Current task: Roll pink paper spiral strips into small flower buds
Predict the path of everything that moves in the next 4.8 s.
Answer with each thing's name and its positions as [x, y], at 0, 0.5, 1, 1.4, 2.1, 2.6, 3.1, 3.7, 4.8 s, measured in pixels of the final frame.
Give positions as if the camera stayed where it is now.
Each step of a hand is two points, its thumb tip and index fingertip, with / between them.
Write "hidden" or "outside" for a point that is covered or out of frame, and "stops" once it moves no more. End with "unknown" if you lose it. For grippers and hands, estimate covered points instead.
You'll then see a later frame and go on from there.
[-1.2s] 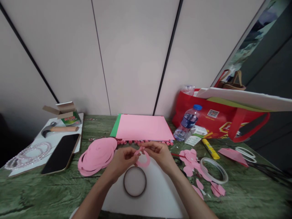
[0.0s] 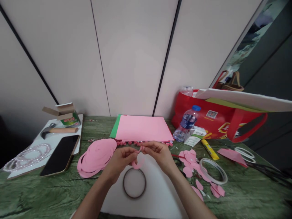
left hand: [140, 153]/[140, 156] [141, 154]/[142, 155] [141, 155]/[142, 151] [141, 156]/[143, 153] [141, 157]/[141, 153] [142, 155]/[144, 157] [141, 156]/[142, 162] [134, 148]/[135, 151] [143, 164]/[143, 159]
right hand: [145, 148]/[142, 145] [144, 151]/[145, 149] [144, 150]/[143, 146] [143, 152]/[144, 149] [142, 151]/[142, 148] [141, 156]/[144, 151] [137, 161]/[142, 156] [138, 157]/[140, 149] [139, 155]/[142, 142]

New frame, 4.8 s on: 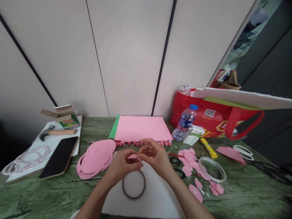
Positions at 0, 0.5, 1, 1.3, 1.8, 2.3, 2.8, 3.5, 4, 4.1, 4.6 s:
pink paper spiral strip: [135, 157] [135, 156] [134, 156] [132, 153] [135, 152] [136, 156] [138, 156] [139, 153] stops
left hand: [142, 165]/[142, 160] [141, 158]/[139, 157] [135, 150]/[133, 148] [133, 149]/[132, 152] [135, 149]/[133, 150] [137, 150]/[136, 150] [137, 150]/[136, 149] [139, 152]/[141, 150] stops
right hand: [138, 156]/[140, 143] [140, 154]/[133, 146] [144, 155]/[132, 144] [141, 154]/[137, 146] [133, 156]/[134, 161] [135, 160]/[137, 164] [139, 155]/[141, 158] [140, 151]/[138, 150] [139, 152]/[137, 152] [140, 153]/[137, 153] [142, 155]/[140, 150]

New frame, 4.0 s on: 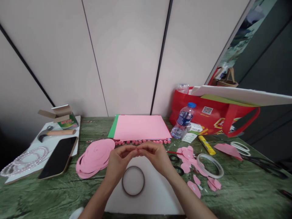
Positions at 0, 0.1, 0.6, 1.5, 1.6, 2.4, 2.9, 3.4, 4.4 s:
pink paper spiral strip: [137, 151] [138, 151] [138, 150] [136, 150] [136, 150] [135, 149] [137, 148] [136, 148] [129, 145]
thin tape roll: [133, 181] [133, 181] [133, 181] [133, 181] [133, 181] [133, 181] [133, 181] [133, 181] [132, 164]
left hand: [138, 151]/[138, 149] [138, 151]/[138, 150] [137, 152]/[138, 150] [137, 151]/[137, 145] [137, 151]/[137, 146] [136, 151]/[137, 148] [139, 152]/[138, 142] [137, 151]/[138, 144] [130, 147]/[131, 141]
right hand: [138, 151]/[136, 150] [139, 151]/[136, 151] [141, 153]/[139, 148] [137, 151]/[139, 151] [138, 151]/[139, 151] [141, 152]/[136, 153] [139, 149]/[141, 147] [137, 151]/[139, 149] [144, 171]/[141, 170]

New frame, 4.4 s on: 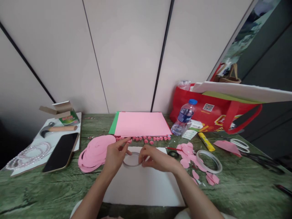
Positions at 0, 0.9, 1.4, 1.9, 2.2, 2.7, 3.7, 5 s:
pink paper spiral strip: [130, 141] [127, 140] [130, 142] [131, 142] [131, 141] [126, 138] [120, 136] [116, 136]
thin tape roll: [132, 159] [130, 145] [132, 145] [132, 145] [132, 146] [132, 149] [128, 148] [125, 143]
small black-handled scissors: [173, 156] [173, 156] [173, 156] [173, 156] [173, 156] [173, 156] [169, 158] [144, 151]
left hand: [131, 143]/[131, 137] [127, 143]/[128, 136] [128, 146]/[132, 138] [129, 146]/[132, 139] [129, 146]/[131, 139] [126, 141]/[126, 135] [122, 137]/[120, 131] [116, 140]/[114, 132]
right hand: [144, 166]/[141, 165] [138, 147]/[138, 143] [136, 150]/[140, 146] [135, 150]/[140, 145] [136, 152]/[144, 145] [151, 149]/[154, 146] [178, 164]/[168, 153] [135, 162]/[133, 149]

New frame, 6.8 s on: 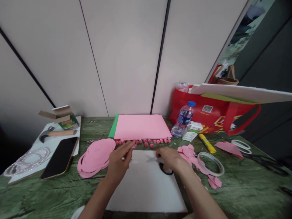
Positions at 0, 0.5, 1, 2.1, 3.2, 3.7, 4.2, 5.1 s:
pink paper spiral strip: [133, 146] [140, 154] [138, 157] [139, 152] [137, 152] [136, 148] stops
thin tape roll: [129, 160] [135, 161] [133, 178] stops
left hand: [131, 149]/[136, 143] [137, 157]/[144, 153] [136, 158]/[143, 154] [138, 153]/[142, 153] [139, 153]/[139, 149] [136, 149]/[137, 145] [136, 148]/[138, 144] [137, 149]/[139, 147]
right hand: [167, 165]/[158, 158] [155, 157]/[153, 158] [153, 159]/[151, 160] [141, 152]/[143, 157] [141, 153]/[142, 156] [140, 148]/[143, 146] stops

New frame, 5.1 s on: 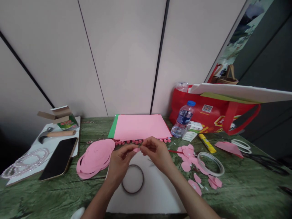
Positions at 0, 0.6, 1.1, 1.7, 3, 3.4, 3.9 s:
right hand: [140, 148]/[143, 148] [140, 148]/[139, 151] [141, 150]/[139, 153] [144, 145]/[144, 149] [141, 151]/[139, 150] [145, 153]/[132, 148] [145, 150]/[137, 149]

